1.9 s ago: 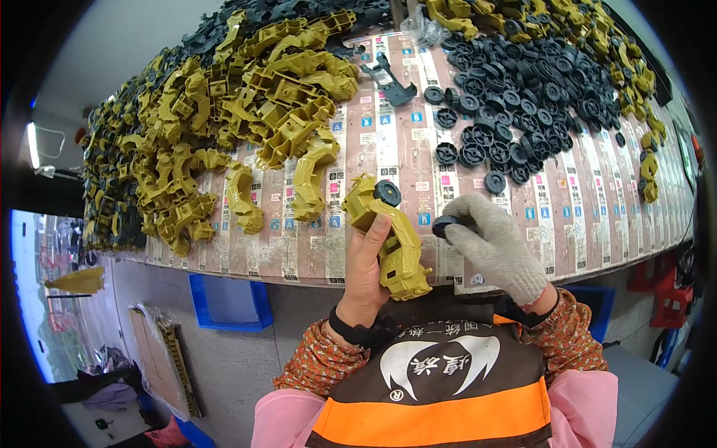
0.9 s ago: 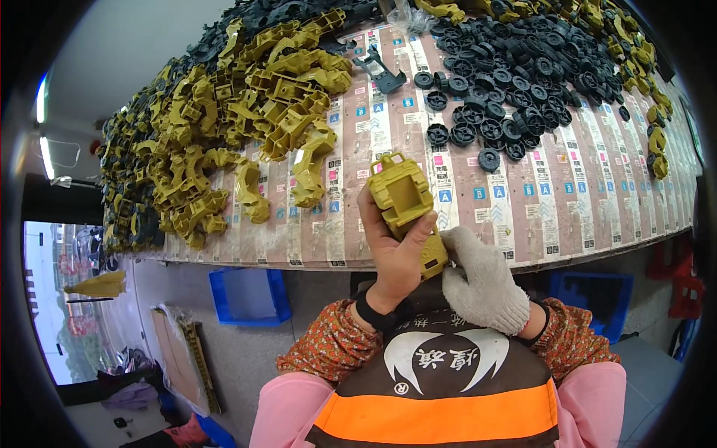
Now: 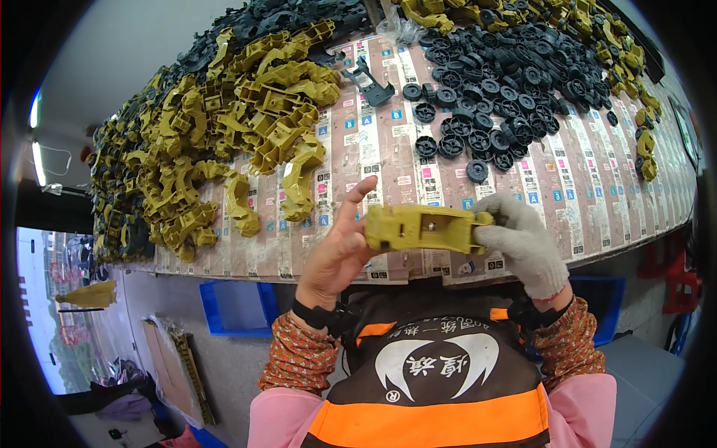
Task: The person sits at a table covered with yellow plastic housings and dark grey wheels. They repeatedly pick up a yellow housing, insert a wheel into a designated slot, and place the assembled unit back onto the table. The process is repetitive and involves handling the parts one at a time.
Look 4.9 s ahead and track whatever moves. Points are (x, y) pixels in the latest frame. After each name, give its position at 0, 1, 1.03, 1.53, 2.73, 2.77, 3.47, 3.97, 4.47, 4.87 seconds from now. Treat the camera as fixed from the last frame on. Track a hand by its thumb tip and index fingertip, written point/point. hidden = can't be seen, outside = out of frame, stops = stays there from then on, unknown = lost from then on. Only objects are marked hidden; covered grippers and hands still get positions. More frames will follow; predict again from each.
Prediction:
yellow plastic housing: (428, 230) (394, 238) (395, 239) (410, 242) (411, 245) (412, 245) (407, 245) (379, 231) (375, 216) (378, 215)
dark grey wheel: (450, 146) (447, 178) (443, 181) (430, 204) (432, 208) (432, 208) (427, 210) (379, 183) (366, 166) (375, 166)
dark grey wheel: (426, 147) (426, 147) (426, 147) (426, 147) (426, 147) (426, 147) (426, 147) (420, 160) (420, 232) (423, 227)
left hand: (363, 228)/(374, 180) (392, 221)/(399, 209) (395, 223)/(401, 210) (419, 235)/(407, 209) (421, 238)/(407, 212) (421, 238)/(407, 213) (420, 238)/(399, 216) (375, 217)/(384, 210) (373, 202)/(372, 188) (387, 207)/(375, 187)
right hand: (477, 233)/(470, 214) (453, 181)/(452, 160) (449, 184)/(448, 163) (437, 206)/(431, 193) (439, 212)/(434, 193) (439, 213)/(434, 194) (441, 204)/(429, 198) (425, 167)/(424, 156) (426, 240)/(418, 218) (432, 237)/(426, 216)

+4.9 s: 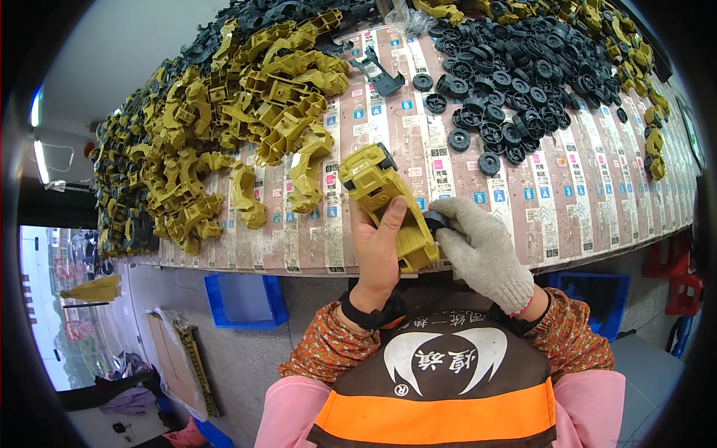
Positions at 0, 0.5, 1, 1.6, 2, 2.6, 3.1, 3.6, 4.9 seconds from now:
yellow plastic housing: (389, 207) (389, 213) (408, 162) hidden hidden hidden hidden hidden hidden
yellow plastic housing: (288, 131) (288, 131) (288, 131) (288, 131) (292, 126) (276, 103) (315, 194) (383, 234) (422, 253)
dark grey wheel: hidden hidden hidden hidden hidden hidden hidden (454, 183) (447, 211)
left hand: (399, 199)/(386, 179) (402, 210)/(379, 186) (419, 181)/(384, 145) (277, 188)/(269, 174) (312, 153)/(283, 127) (288, 124)/(265, 112) (300, 189)/(330, 166) (356, 198)/(394, 199) (435, 239)/(409, 198)
right hand: (444, 231)/(437, 209) (443, 259)/(432, 224) (426, 224)/(444, 169) outside (451, 111)/(440, 93) (485, 111)/(484, 108) (446, 88)/(444, 81) (466, 195)/(455, 172) (453, 221)/(448, 196)

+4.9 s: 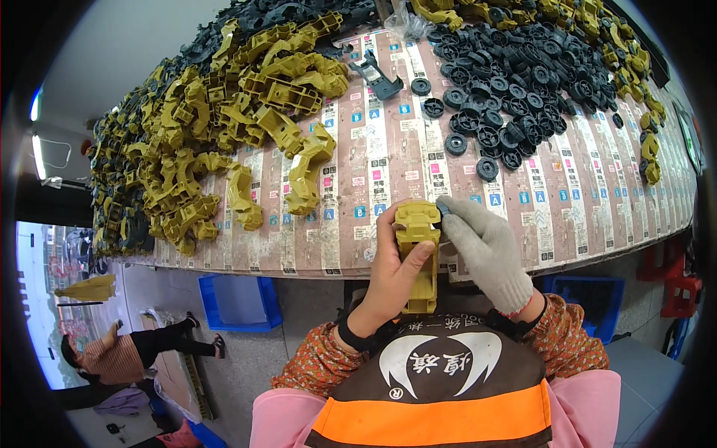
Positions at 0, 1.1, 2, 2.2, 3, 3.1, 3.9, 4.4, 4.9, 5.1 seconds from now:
yellow plastic housing: (418, 255) (404, 251) (400, 239) (398, 238) (434, 250) (434, 262) (391, 228) (414, 241) (439, 244) (450, 251)
dark grey wheel: (443, 214) (412, 201) (398, 188) (397, 186) hidden hidden hidden hidden hidden hidden
dark grey wheel: (486, 169) (483, 184) (440, 261) (439, 258) hidden hidden hidden hidden hidden hidden
dark grey wheel: (455, 143) (455, 143) (455, 143) (455, 143) (455, 143) (455, 143) (445, 178) (437, 204) (464, 222) (456, 213)
left hand: (431, 241)/(406, 201) (389, 214)/(401, 206) (384, 210)/(386, 196) (381, 208)/(383, 194) (454, 249)/(431, 186) (453, 262)/(436, 190) (378, 203)/(386, 189) (418, 227)/(396, 189) (457, 256)/(425, 193) (467, 264)/(443, 201)
right hand: (449, 224)/(444, 200) (483, 194)/(477, 172) (451, 264)/(441, 241) (448, 269)/(439, 247) (476, 225)/(471, 188) (467, 246)/(456, 203) (466, 158)/(448, 143) (447, 214)/(436, 179) (467, 234)/(458, 214) (479, 243)/(468, 220)

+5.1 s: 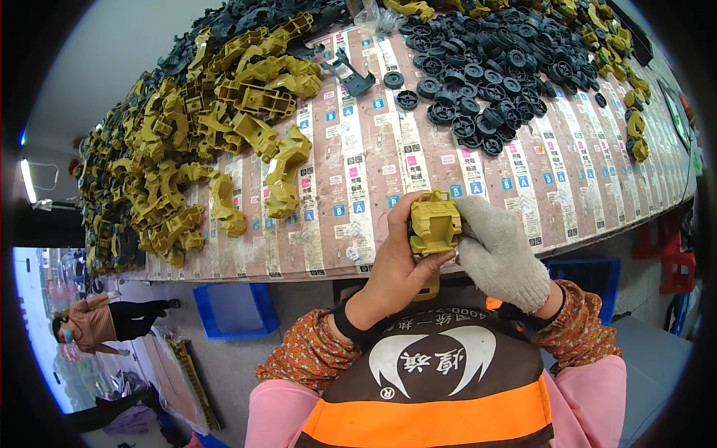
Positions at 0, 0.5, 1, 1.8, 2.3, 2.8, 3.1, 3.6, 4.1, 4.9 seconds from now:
yellow plastic housing: (431, 243) (401, 225) (383, 218) (381, 222) (395, 183) outside hidden hidden hidden hidden
yellow plastic housing: (285, 172) (285, 172) (285, 172) (285, 172) (285, 172) (285, 172) (285, 172) (294, 168) (303, 204) (377, 229)
dark grey wheel: (435, 204) (413, 187) (380, 171) (386, 179) hidden hidden hidden hidden hidden hidden
dark grey wheel: (492, 146) (493, 144) (432, 234) (429, 247) hidden hidden hidden hidden hidden hidden
left hand: (451, 255)/(421, 193) (406, 206)/(382, 177) (365, 191)/(371, 181) (404, 218)/(331, 177) (401, 179)/(341, 144) (284, 199)/(277, 183) (235, 212)/(224, 199) (297, 178)/(278, 153) (288, 200)/(311, 176) (360, 204)/(381, 192)
right hand: (461, 233)/(448, 211) (491, 142)/(507, 140) (440, 242)/(440, 221) (443, 268)/(434, 239) (415, 251)/(436, 194) outside outside (479, 121)/(472, 107) (453, 111)/(440, 102) (456, 129)/(446, 113)

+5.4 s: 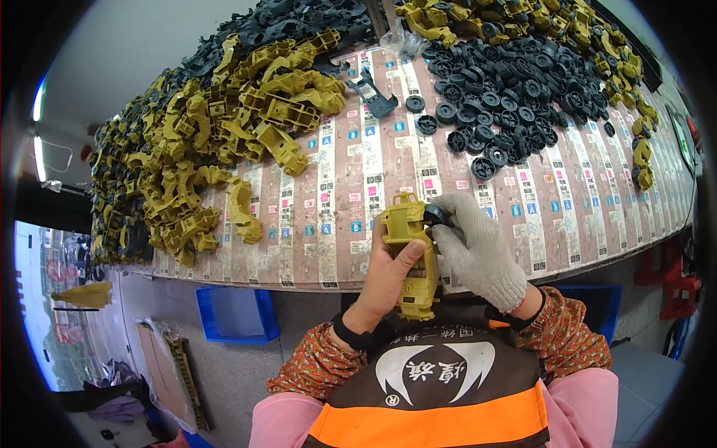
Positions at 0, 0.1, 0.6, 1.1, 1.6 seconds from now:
dark grey wheel: (436, 214) (437, 217) (441, 233) (433, 220) (412, 210)
left hand: (422, 241)/(404, 214) (426, 243)/(403, 213) (435, 256)/(409, 220) (424, 239)/(408, 213) (395, 222)/(399, 217)
right hand: (439, 229)/(440, 209) (441, 231)/(442, 210) (446, 249)/(446, 225) (484, 184)/(477, 178) (492, 181)/(486, 170)

